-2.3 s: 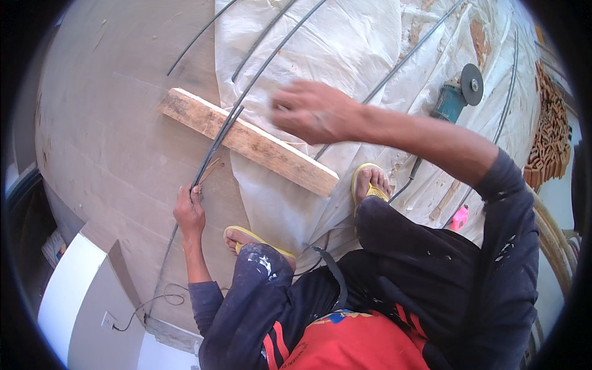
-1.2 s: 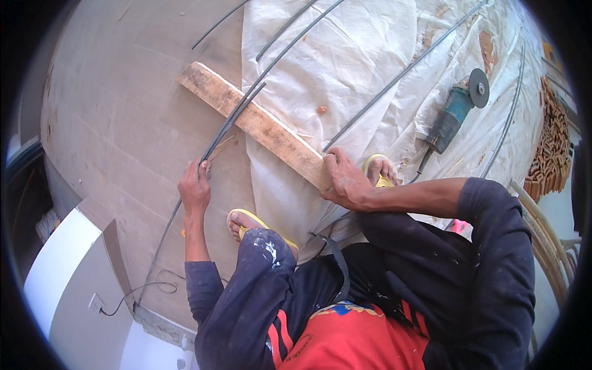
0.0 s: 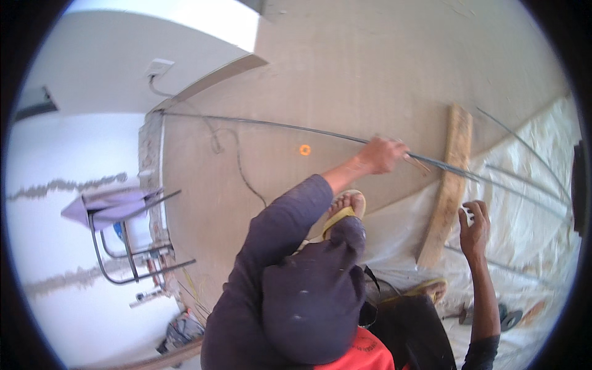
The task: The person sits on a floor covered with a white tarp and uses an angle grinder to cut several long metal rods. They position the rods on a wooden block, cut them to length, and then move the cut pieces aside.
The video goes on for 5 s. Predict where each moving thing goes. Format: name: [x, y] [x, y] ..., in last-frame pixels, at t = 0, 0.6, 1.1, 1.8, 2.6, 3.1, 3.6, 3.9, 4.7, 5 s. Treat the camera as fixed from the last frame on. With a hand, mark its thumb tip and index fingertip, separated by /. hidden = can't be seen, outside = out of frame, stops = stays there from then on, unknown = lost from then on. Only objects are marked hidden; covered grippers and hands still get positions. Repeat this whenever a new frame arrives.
shorter metal rod: [310, 130] [306, 130] [308, 130] [356, 140] [302, 131] [303, 130] [322, 130] [362, 139] [419, 176] [419, 176]
long metal rod: [500, 186] [515, 192] [514, 193] [494, 185] [514, 192] [515, 190] [508, 189] [490, 182] [492, 177] [492, 177]
left hand: [404, 157]/[403, 151] [408, 160]/[404, 152] [407, 160]/[403, 152] [398, 156]/[394, 151] [403, 159]/[398, 154] [406, 157]/[399, 150] [403, 159]/[399, 147] [396, 156]/[400, 140] [390, 205]/[397, 193] [385, 209]/[392, 199]
right hand: [462, 213]/[466, 207] [457, 212]/[458, 206] [446, 223]/[448, 216] [445, 230]/[446, 222] [452, 188]/[452, 167] [457, 203]/[459, 186] [451, 214]/[454, 201] [480, 278]/[482, 279] [475, 318]/[483, 324] [474, 277]/[481, 273]

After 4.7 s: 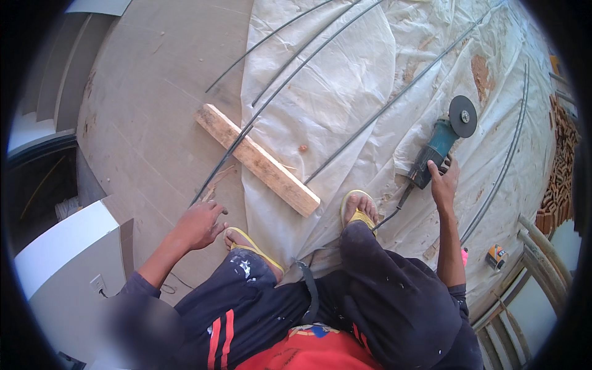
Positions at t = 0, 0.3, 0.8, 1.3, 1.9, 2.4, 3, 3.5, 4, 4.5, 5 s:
shorter metal rod: [192, 203] [192, 203] [192, 203] [177, 202] [182, 195] [180, 200] [181, 202] [183, 203] [185, 204] stops
long metal rod: [276, 94] [276, 94] [276, 94] [280, 95] [285, 93] [282, 94] [284, 92] [284, 91] stops
small orange brick chip: [302, 148] [302, 148] [293, 147] [260, 126] [251, 121] stops
left hand: [225, 224]/[223, 212] [233, 226]/[232, 214] [225, 180]/[216, 167] [242, 147]/[232, 138] [243, 147]/[236, 138] [240, 147]/[233, 145] [240, 147]/[235, 143] [237, 151]/[235, 142] stops
right hand: [432, 163]/[448, 153] [365, 158]/[365, 147] [294, 150]/[295, 146] [262, 124]/[260, 120] [258, 123]/[253, 120] [260, 120]/[252, 118] [257, 120]/[253, 119] stops

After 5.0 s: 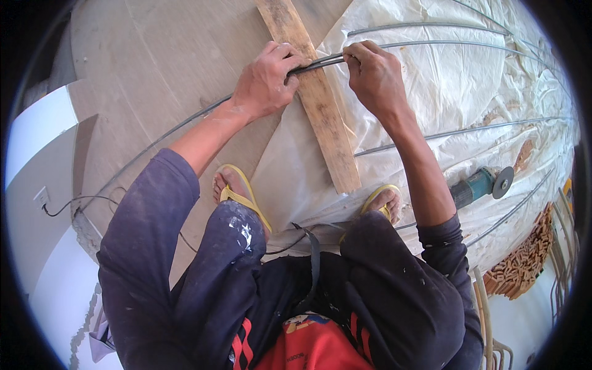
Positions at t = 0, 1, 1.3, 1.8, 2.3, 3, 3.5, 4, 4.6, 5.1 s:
shorter metal rod: [190, 121] [185, 123] [185, 123] [172, 131] [175, 169] [353, 179] [490, 104] hidden [555, 259] [513, 301]
small orange brick chip: [346, 53] [393, 97] [387, 103] stops
left hand: [292, 76]/[303, 63] [259, 125]/[263, 105] [242, 126]/[216, 109] [194, 114]/[202, 113] [239, 132]/[244, 132] [380, 220]/[374, 213] [264, 167]/[240, 164] [516, 300]/[530, 275] unknown
right hand: [352, 57]/[348, 55] [396, 114]/[397, 101] [375, 145]/[375, 134] [371, 155]/[371, 143] [333, 182]/[327, 170] [383, 126]/[364, 120] [550, 160]/[543, 142] unknown

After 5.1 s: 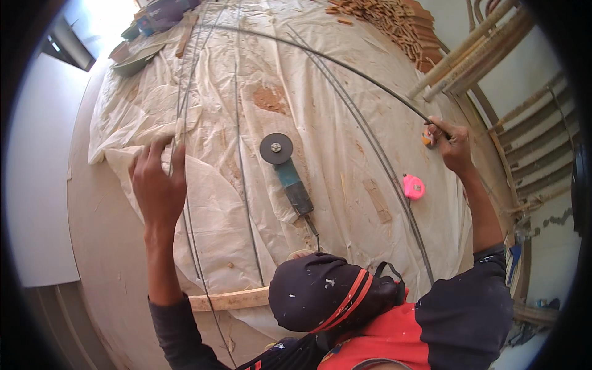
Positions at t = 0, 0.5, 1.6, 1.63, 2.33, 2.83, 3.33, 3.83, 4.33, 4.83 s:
shorter metal rod: [370, 80] [379, 113] [378, 138] [378, 138] [290, 135] stops
long metal rod: [191, 231] [191, 231] [191, 231] [191, 231] [191, 231] [191, 231] [203, 254] [210, 247] [207, 242] [205, 249]
teal angle grinder: [288, 175] [288, 175] [288, 175] [288, 175] [288, 175] [288, 175] [287, 174] [293, 162] [293, 154] [268, 195]
left hand: [174, 149]/[165, 139] [181, 245]/[176, 240] [198, 263]/[193, 258] [198, 263]/[193, 259] [204, 264]/[200, 260] [211, 323]/[198, 318] [218, 320]/[221, 322] [224, 313]/[228, 317] [225, 313]/[223, 314] [257, 333]/[252, 330]
right hand: [427, 128]/[423, 119] [413, 172]/[413, 173] [408, 190]/[408, 190] [408, 191]/[408, 191] [413, 191]/[425, 187] [391, 190]/[397, 177] [291, 186]/[303, 163] [292, 175]/[303, 164] [293, 171]/[301, 165] [283, 200]/[282, 194]

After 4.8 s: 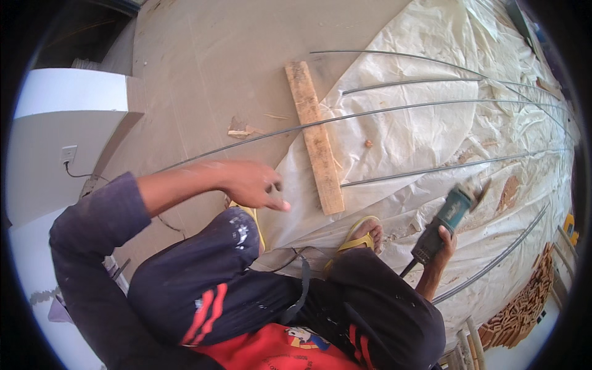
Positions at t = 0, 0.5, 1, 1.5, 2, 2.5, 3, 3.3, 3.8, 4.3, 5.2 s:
wooden block: [316, 136] [316, 136] [307, 135] [313, 138] [309, 137] [304, 137] [308, 136] [325, 132] [325, 130] [322, 124] [313, 125]
long metal rod: [372, 112] [372, 112] [372, 112] [372, 112] [372, 112] [372, 112] [372, 112] [372, 112] [372, 112] [370, 99] [367, 99]
long metal rod: [458, 166] [458, 166] [458, 166] [458, 166] [458, 166] [468, 165] [469, 180] [465, 178] stops
teal angle grinder: [450, 215] [404, 127] [439, 202] [441, 234] stops
left hand: [288, 211]/[278, 188] [390, 227]/[390, 174] [325, 158]/[300, 152] [332, 161]/[308, 154] [326, 163]/[298, 151] [319, 159]/[291, 144] [327, 158]/[295, 145] [340, 159]/[312, 147] [344, 154]/[315, 146] [282, 119]/[271, 129] [284, 119]/[274, 128]
right hand: [441, 227]/[440, 219] [393, 190]/[404, 128] [425, 222]/[445, 203] [426, 245]/[448, 238] [426, 240]/[441, 234] [343, 196]/[344, 188] [351, 209]/[352, 206] [375, 202]/[374, 196] [343, 203]/[355, 173] [331, 188]/[349, 158] [326, 187]/[342, 157]

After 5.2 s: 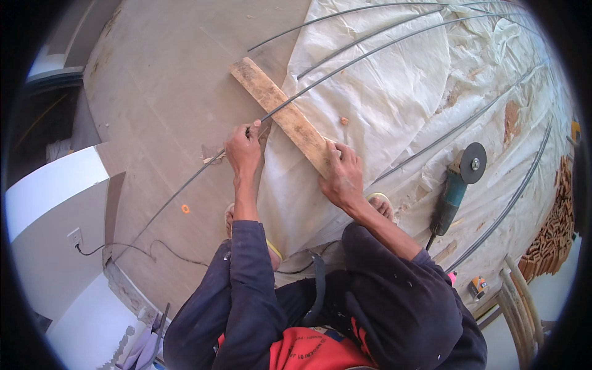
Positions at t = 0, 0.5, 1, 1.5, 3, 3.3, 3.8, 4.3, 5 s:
teal angle grinder: [455, 191] [455, 191] [455, 185] [466, 114] [416, 136] [418, 139] [417, 138] [419, 138] [321, 90]
left hand: [259, 122]/[253, 134] [257, 124]/[248, 122] [418, 214]/[407, 197] [460, 209]/[459, 158] [404, 194]/[384, 166] [408, 198]/[386, 170] [408, 196]/[386, 167] [406, 198]/[389, 160] [318, 146]/[303, 116]
right hand: [324, 177]/[330, 142] [360, 183]/[378, 162] [438, 205]/[453, 198] [468, 193]/[439, 130] [436, 142]/[404, 128] [439, 141]/[406, 132] [441, 136]/[404, 130] [437, 157]/[398, 136] [322, 145]/[346, 106]

